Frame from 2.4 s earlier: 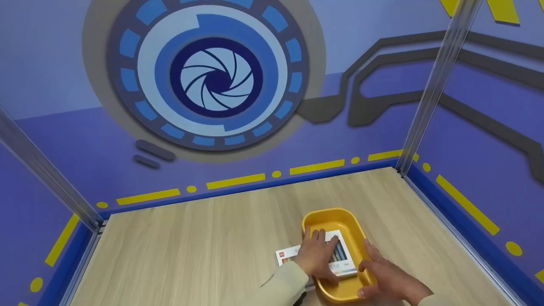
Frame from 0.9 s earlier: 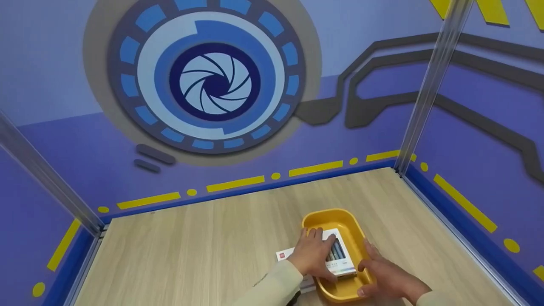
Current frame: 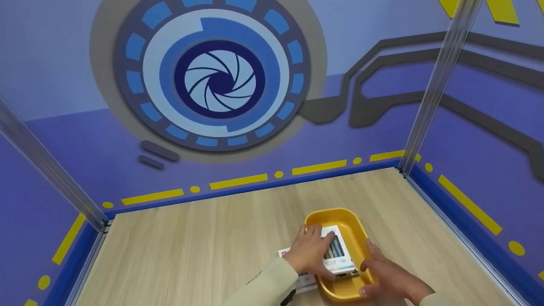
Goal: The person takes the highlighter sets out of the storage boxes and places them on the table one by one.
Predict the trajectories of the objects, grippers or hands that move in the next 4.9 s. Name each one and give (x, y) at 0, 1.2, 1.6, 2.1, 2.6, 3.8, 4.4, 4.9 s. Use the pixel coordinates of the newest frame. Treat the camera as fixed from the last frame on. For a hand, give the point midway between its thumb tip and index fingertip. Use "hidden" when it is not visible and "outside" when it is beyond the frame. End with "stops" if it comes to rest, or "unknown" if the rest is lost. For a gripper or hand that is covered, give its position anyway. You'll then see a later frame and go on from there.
white highlighter box: hidden (330, 248) (328, 249) (328, 251) (324, 253) (315, 255) (306, 254) (298, 257)

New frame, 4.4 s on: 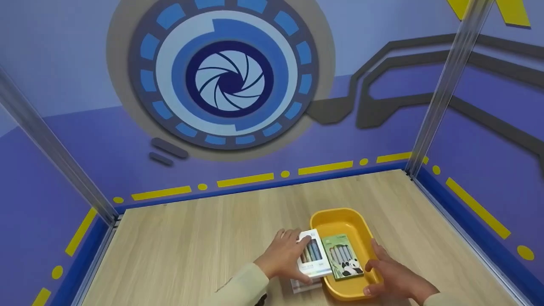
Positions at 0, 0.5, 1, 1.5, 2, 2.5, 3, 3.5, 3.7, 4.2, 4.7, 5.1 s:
white highlighter box: (311, 252) (303, 255) (295, 257) (286, 260) (280, 265) (274, 270) (271, 273) stops
left hand: (317, 260) (309, 261) (301, 264) (293, 268) unknown

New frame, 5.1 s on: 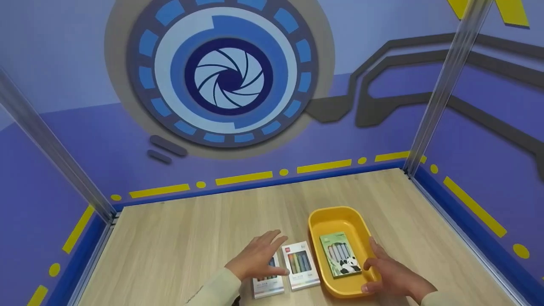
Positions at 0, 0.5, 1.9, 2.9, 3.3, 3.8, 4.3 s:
left hand: (294, 256) (301, 252) (327, 249) (336, 251) (340, 254) (343, 258) (344, 260)

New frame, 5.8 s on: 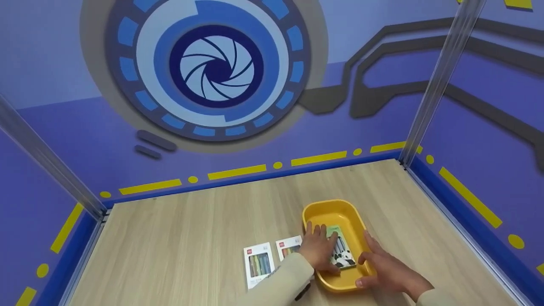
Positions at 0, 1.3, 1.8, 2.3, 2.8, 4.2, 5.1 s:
green panda highlighter box: (337, 247) (338, 249) (340, 247) (336, 244) (328, 242) (307, 242) (295, 243)
left hand: (342, 256) (344, 257) (347, 256) (343, 251) (336, 250) (315, 249) (302, 251)

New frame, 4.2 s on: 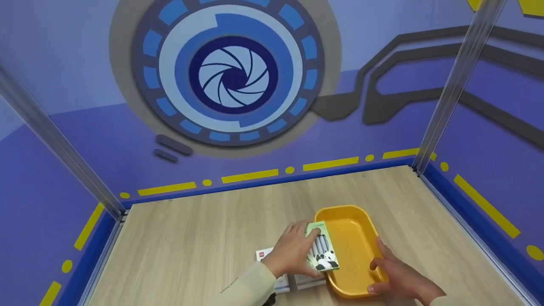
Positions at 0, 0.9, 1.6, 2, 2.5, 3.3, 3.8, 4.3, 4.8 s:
green panda highlighter box: (319, 247) (307, 248) (301, 250) (298, 251) (290, 251) (278, 255) (271, 257) (264, 258) (253, 262)
left hand: (327, 254) (314, 255) (309, 258) (306, 260) (298, 261) (286, 264) (278, 266) (273, 265) (259, 269)

